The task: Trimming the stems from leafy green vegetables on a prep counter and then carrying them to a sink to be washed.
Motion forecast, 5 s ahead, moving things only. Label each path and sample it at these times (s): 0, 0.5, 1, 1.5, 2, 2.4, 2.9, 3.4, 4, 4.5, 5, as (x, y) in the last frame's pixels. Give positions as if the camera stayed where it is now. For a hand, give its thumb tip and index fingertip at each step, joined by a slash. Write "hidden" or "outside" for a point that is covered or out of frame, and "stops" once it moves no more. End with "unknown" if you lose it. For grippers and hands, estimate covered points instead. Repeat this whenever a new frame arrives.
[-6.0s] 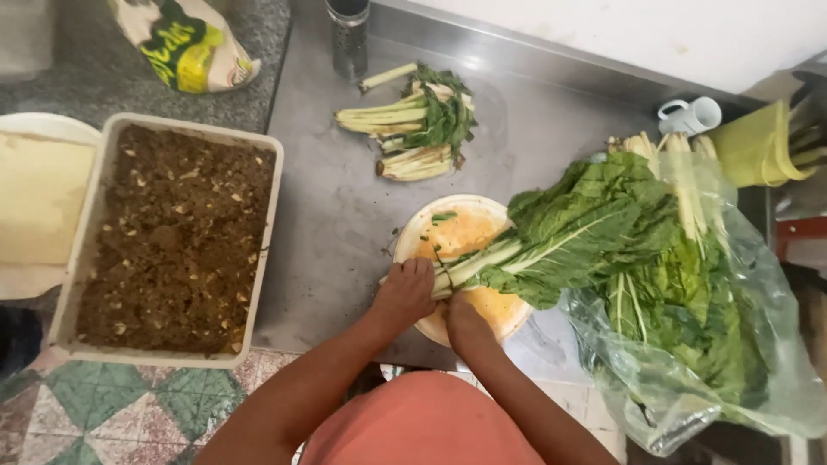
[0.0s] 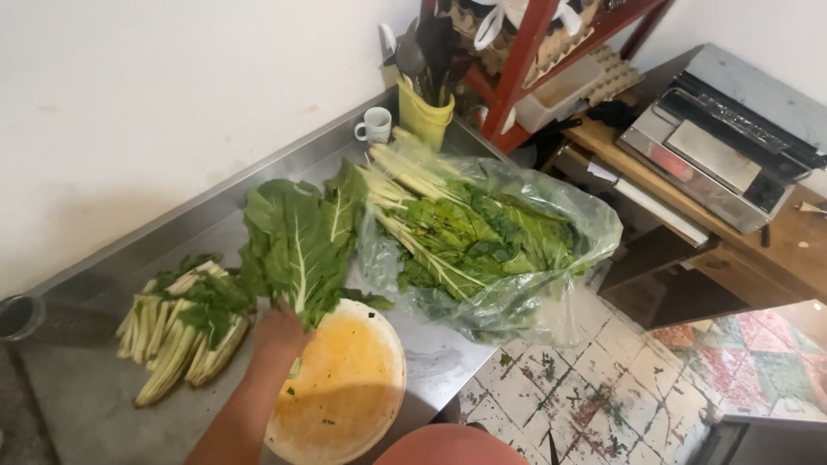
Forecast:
black-handled kitchen knife: hidden hidden (563, 342) (558, 323) (574, 335) (565, 326) (559, 322) (556, 316) (516, 329) (499, 348) (489, 346)
broad-leaved dark green chard bunch: (297, 252) (314, 249) stops
light green chard bunch with thin stalks: (439, 239) (439, 239) (439, 239) (440, 224) (439, 229) (441, 223) (445, 215) (442, 277) (440, 231) (428, 171) (388, 340)
left hand: (312, 332)/(280, 304) (393, 224)/(406, 186) (373, 211)/(377, 175) (381, 199)/(395, 175) (358, 200)/(369, 168) (364, 192)/(364, 170) (367, 197)/(360, 189) (376, 340)/(360, 285) (406, 223)/(409, 227) (386, 182)/(388, 174) (365, 406)/(337, 387)

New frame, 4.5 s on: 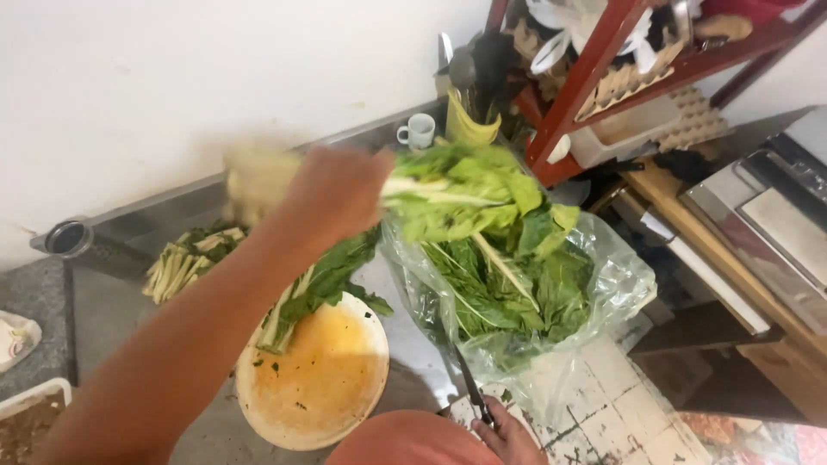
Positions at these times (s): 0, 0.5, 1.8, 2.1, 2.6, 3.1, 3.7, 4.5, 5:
black-handled kitchen knife: (472, 386) (463, 380) (487, 331) (526, 281) (442, 323) (421, 304) (393, 328) (415, 348) (410, 339)
light green chard bunch with thin stalks: (420, 191) (369, 345) (330, 339) (331, 339) (336, 346) (339, 343) (332, 346) (347, 341) (348, 337)
single wilted chard leaf: hidden hidden hidden hidden (386, 295) (372, 278) (388, 266) (386, 262) (346, 259)
left hand: (368, 194)/(372, 187) (318, 406)/(304, 378) (375, 336)/(381, 333) (362, 323)/(365, 306) (363, 296)/(362, 309) (335, 286)/(338, 287) (305, 293)/(307, 287) (372, 293)/(362, 294) (327, 277)/(321, 271)
right hand: (474, 418)/(473, 398) (464, 417)/(466, 398) (490, 362)/(489, 344) (519, 307)/(524, 299) (451, 343)/(446, 325) (438, 326)/(430, 309) (410, 348)/(399, 326) (427, 377)/(423, 347) (419, 365)/(416, 337)

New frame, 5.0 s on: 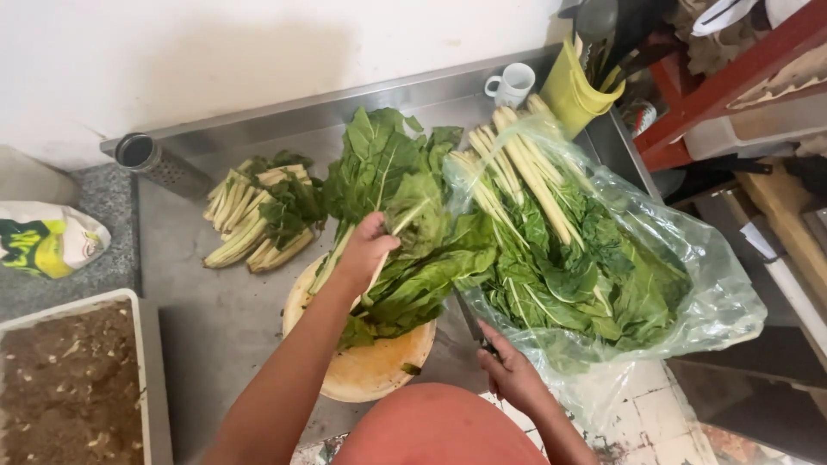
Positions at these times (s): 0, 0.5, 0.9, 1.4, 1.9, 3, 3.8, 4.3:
black-handled kitchen knife: (473, 323) (444, 294) (452, 301) (375, 329) hidden (471, 330) (485, 332) (481, 333)
single wilted chard leaf: (411, 220) (399, 203) (434, 252) (411, 240) (309, 151) (251, 179) stops
left hand: (398, 243)/(393, 235) (396, 259)/(398, 249) (414, 268)/(420, 263) (392, 245)/(388, 243) (253, 191)/(258, 180) (406, 295)/(407, 286) (426, 276)/(426, 244) (415, 256)/(418, 257)
right hand: (480, 353)/(478, 321) (457, 330)/(449, 297) (466, 334)/(457, 297) (397, 348)/(384, 327) (419, 347)/(412, 324) (483, 359)/(483, 339) (494, 358)/(493, 337) (493, 358)/(490, 337)

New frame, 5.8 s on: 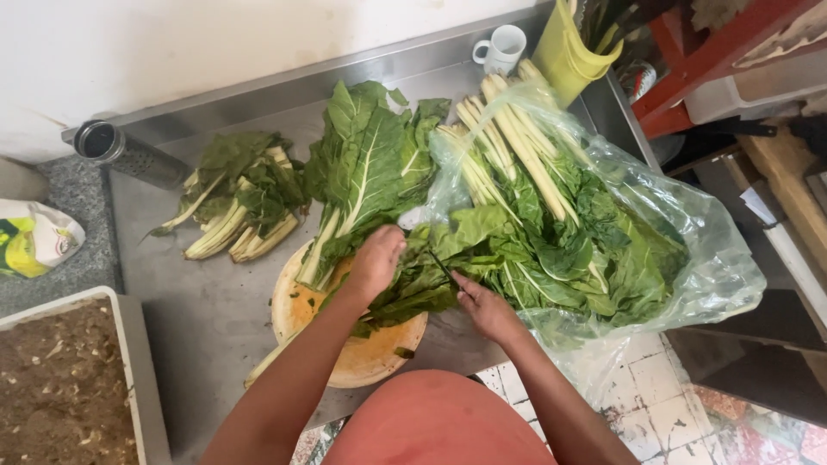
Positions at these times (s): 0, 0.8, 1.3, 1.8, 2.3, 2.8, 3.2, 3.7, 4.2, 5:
black-handled kitchen knife: (445, 270) (458, 293) (457, 284) (445, 287) (469, 289) (465, 319) (474, 325) stops
broad-leaved dark green chard bunch: (366, 168) (366, 168) (366, 168) (366, 168) (366, 168) (366, 168) (366, 168) (373, 161) (422, 153) (427, 185)
light green chard bunch with thin stalks: (401, 282) (394, 287) (394, 287) (379, 292) stops
left hand: (405, 242)/(403, 244) (409, 267)/(403, 260) (420, 269)/(422, 256) (388, 243)/(391, 240) (306, 227)/(311, 213) (260, 219)/(266, 212) (272, 246)/(281, 227) (358, 248)/(338, 208) (357, 245)/(350, 199) (359, 241)/(354, 200)
right hand: (460, 294)/(452, 275) (471, 321)/(461, 297) (470, 319)/(465, 290) (458, 316)/(451, 295) (485, 326)/(480, 296) (483, 351)/(472, 323) (493, 359)/(485, 330) stops

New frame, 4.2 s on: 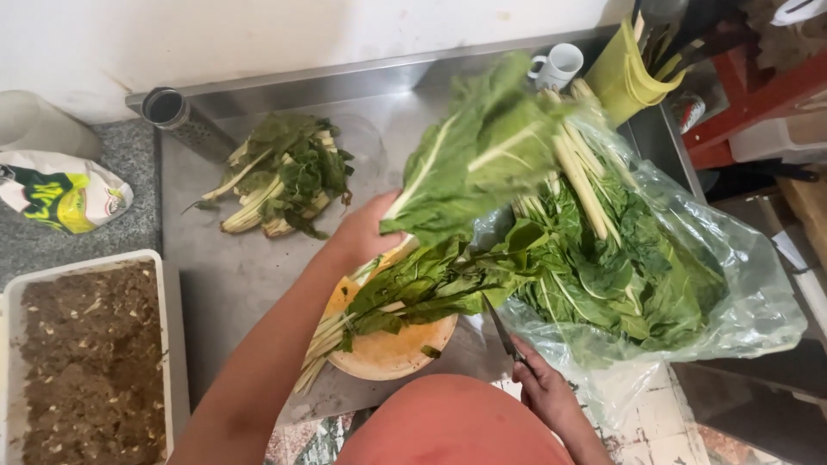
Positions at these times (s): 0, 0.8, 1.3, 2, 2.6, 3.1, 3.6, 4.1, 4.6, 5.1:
black-handled kitchen knife: (501, 331) (502, 334) (498, 324) (497, 306) (506, 340) (502, 343) (463, 293) (479, 324) (494, 331) (518, 337)
broad-leaved dark green chard bunch: (472, 155) (468, 188) (451, 157) stops
light green chard bunch with thin stalks: (407, 288) (407, 288) (407, 288) (428, 286) (442, 279) (439, 269) (434, 271) (437, 273) (432, 286) (440, 285)
left hand: (403, 237)/(400, 191) (400, 234)/(400, 193) (444, 255)/(459, 238) (445, 276)/(473, 270) (417, 294)/(448, 265) (432, 260)/(428, 237) (424, 257)/(415, 266) (425, 289)/(426, 274) (415, 343)/(438, 323) (399, 307)/(408, 283)
right hand: (517, 365)/(512, 338) (517, 369)/(512, 343) (511, 355)/(504, 326) (510, 339)/(502, 313) (526, 376)/(514, 347) (522, 383)/(511, 352) (479, 329)/(471, 300) (492, 350)/(481, 320) (506, 356)/(498, 327) (524, 362)/(515, 325)

